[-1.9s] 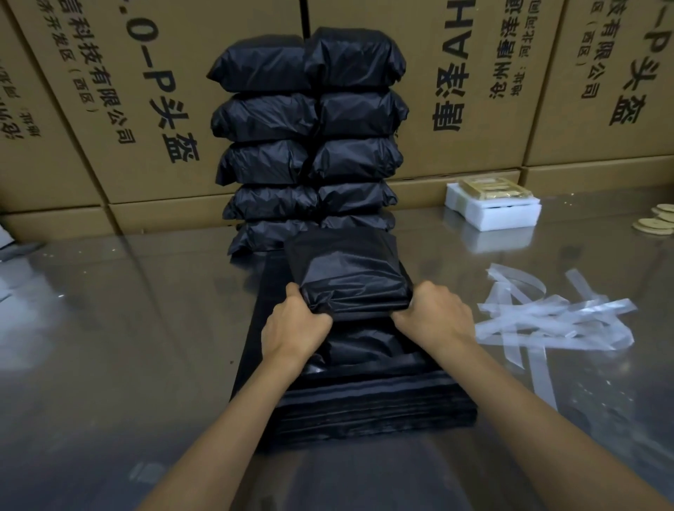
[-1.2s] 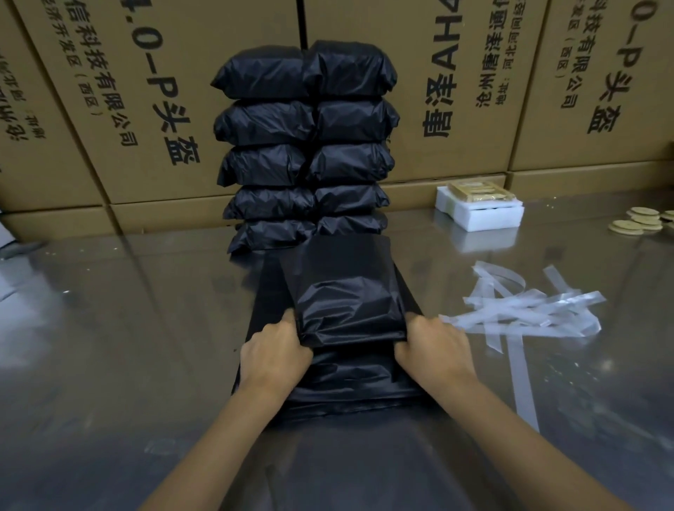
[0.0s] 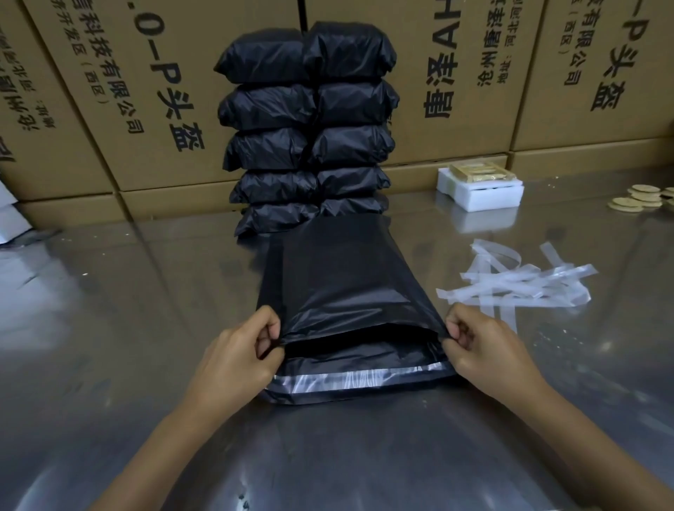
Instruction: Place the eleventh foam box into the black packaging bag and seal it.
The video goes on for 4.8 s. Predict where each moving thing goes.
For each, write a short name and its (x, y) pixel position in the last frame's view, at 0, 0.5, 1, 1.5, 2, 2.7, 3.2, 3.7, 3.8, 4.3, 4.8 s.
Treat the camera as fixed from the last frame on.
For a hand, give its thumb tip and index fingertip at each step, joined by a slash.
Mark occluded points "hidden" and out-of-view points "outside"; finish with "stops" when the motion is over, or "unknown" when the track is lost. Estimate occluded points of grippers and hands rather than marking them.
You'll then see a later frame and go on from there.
black plastic mailer bag with box inside: (350, 300) (355, 298) (359, 313) (353, 298) (353, 294) (354, 301) (354, 299) (353, 298) (355, 299) (359, 313) (359, 321)
left hand: (271, 353)/(270, 340) (269, 356)/(270, 340) (305, 267)/(295, 275) (350, 249)/(306, 239) (348, 286)/(319, 253) (340, 299)/(314, 272) (337, 296)/(314, 284) (331, 300)/(315, 287) (330, 300)/(317, 288) (330, 316)/(322, 298) (280, 362)/(310, 315)
right hand: (451, 346)/(458, 343) (461, 328)/(452, 317) (440, 265)/(435, 267) (349, 257)/(383, 225) (357, 287)/(392, 244) (379, 291)/(393, 260) (380, 290)/(392, 262) (392, 291)/(396, 273) (397, 291)/(397, 276) (406, 310)/(401, 299) (464, 337)/(422, 296)

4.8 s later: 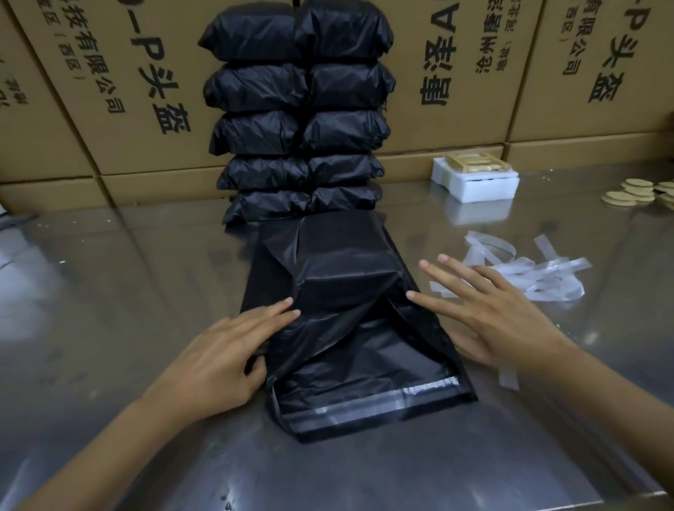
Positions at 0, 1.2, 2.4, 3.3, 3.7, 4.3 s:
black plastic mailer bag with box inside: (350, 314) (350, 292) (356, 296) (359, 299) (360, 304) (355, 299)
left hand: (267, 355)/(299, 307) (272, 236)/(274, 249) (300, 231)/(296, 212) (337, 240)/(312, 220) (333, 234)/(312, 214) (308, 243)/(305, 259)
right hand: (457, 331)/(416, 289) (419, 241)/(417, 257) (401, 220)/(409, 202) (360, 234)/(371, 217) (364, 242)/(374, 223) (368, 228)/(376, 217)

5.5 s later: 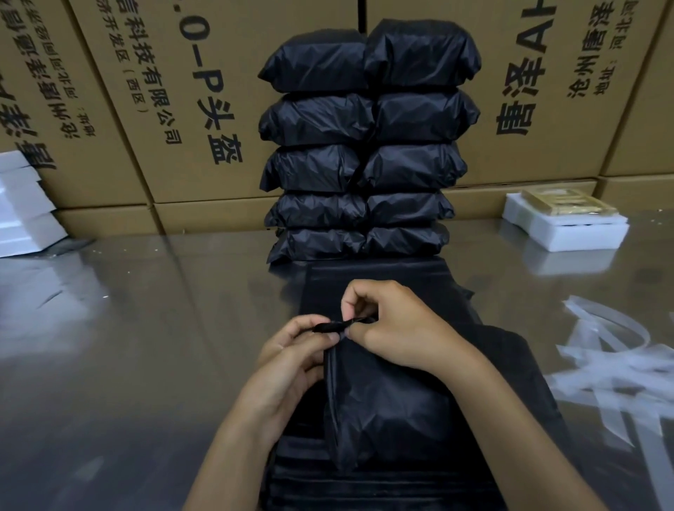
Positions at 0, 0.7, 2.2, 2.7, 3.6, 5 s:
black plastic mailer bag with box inside: (421, 395) (421, 400) (411, 391) (411, 391) (434, 392) (436, 388)
translucent adhesive backing strip: hidden (335, 330) (377, 298) (412, 294) (460, 293) (541, 351)
left hand: (339, 343)/(333, 322) (340, 341)/(324, 334) (330, 308)/(319, 323) (332, 336)/(320, 354) (363, 332)/(372, 341) (508, 350)/(474, 290)
right hand: (347, 327)/(346, 323) (347, 329)/(324, 311) (389, 283)/(385, 286) (438, 272)/(432, 273) (500, 267)/(492, 269) (571, 326)/(573, 333)

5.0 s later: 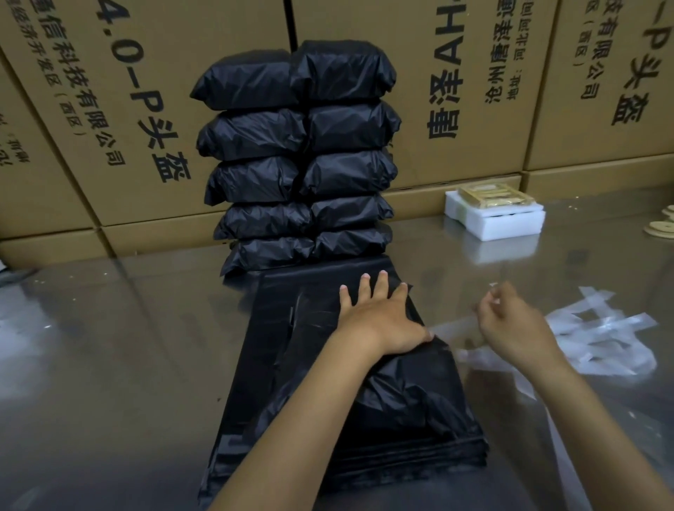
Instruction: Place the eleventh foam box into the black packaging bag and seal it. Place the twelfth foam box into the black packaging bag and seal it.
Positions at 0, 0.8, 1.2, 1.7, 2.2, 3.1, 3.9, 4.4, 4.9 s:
black plastic mailer bag with box inside: (374, 374) (340, 368) (339, 366) (343, 370) (365, 370) (445, 272) (428, 231) (421, 222) (424, 220)
translucent adhesive backing strip: (463, 329) (497, 353) (483, 355) hidden hidden hidden hidden hidden hidden
left hand: (431, 330)/(404, 281) (418, 344)/(403, 288) (419, 339)/(405, 293) (406, 289)/(404, 270) (332, 315)/(294, 301) (420, 254)/(410, 265) (413, 245)/(401, 212) (411, 235)/(403, 211) (419, 242)/(406, 209)
right hand: (485, 303)/(487, 309) (531, 325)/(527, 327) (507, 325)/(503, 328) (440, 312)/(441, 337) (415, 335)/(404, 360) (447, 293)/(479, 234) (443, 248)/(463, 240) (469, 229)/(468, 229) (508, 226)/(506, 225)

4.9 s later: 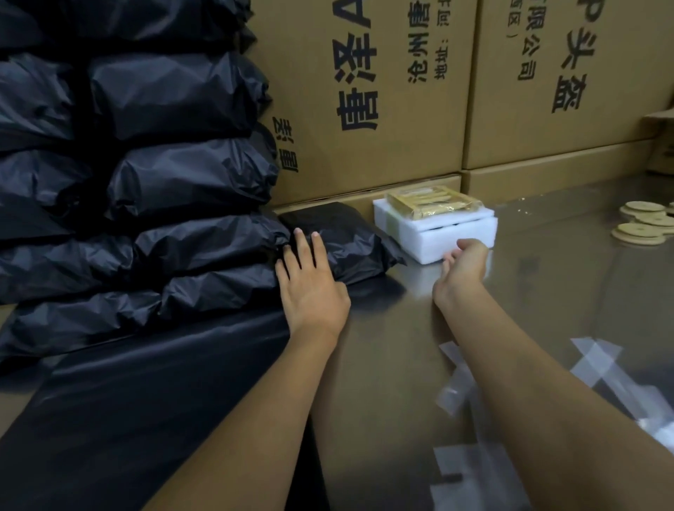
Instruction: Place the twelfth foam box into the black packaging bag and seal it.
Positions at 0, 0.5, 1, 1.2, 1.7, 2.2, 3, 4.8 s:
white foam box with wooden parts on top: (436, 223) (430, 209) (429, 227) (431, 223) (433, 180) (523, 90) hidden hidden
black plastic mailer bag: (147, 416) (147, 416) (147, 416) (147, 416) (147, 416) (147, 416) (147, 416) (166, 414)
left hand: (336, 276)/(311, 230) (336, 276)/(312, 229) (337, 277)/(311, 229) (335, 279)/(311, 231) (318, 281)/(314, 255) outside outside outside
right hand: (455, 244)/(452, 243) (455, 208)/(457, 218) (424, 217)/(435, 243) (428, 219)/(439, 237) (432, 175)/(436, 203) (482, 108)/(465, 187) outside unknown

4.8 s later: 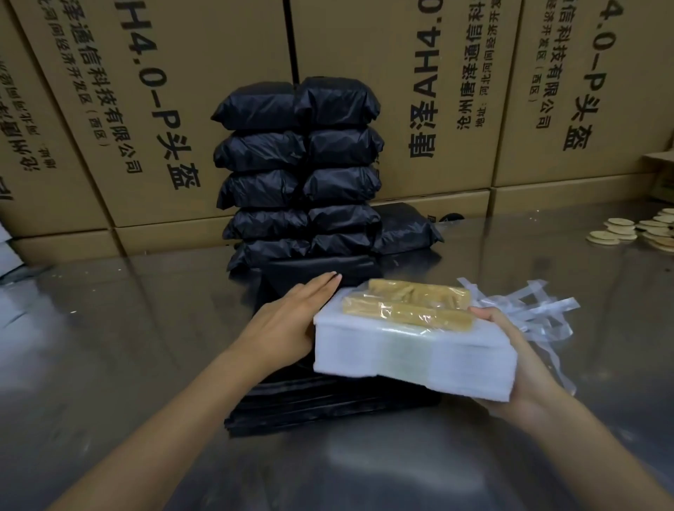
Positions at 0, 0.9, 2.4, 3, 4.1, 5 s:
white foam box with wooden parts on top: (415, 339) (382, 336) (353, 334) hidden hidden hidden
black plastic mailer bag: (305, 306) (290, 296) (341, 299) (345, 297) (343, 302) (348, 305)
left hand: (319, 320)/(338, 267) (340, 270)/(349, 260) (299, 302)/(292, 316) (324, 316)/(312, 325) (279, 336)/(279, 328) (279, 342)/(279, 330)
right hand: (472, 310)/(447, 325) (368, 332)/(391, 315) (347, 320)/(339, 340) (336, 307)/(343, 302) (361, 334)/(378, 343) (418, 347)/(421, 360)

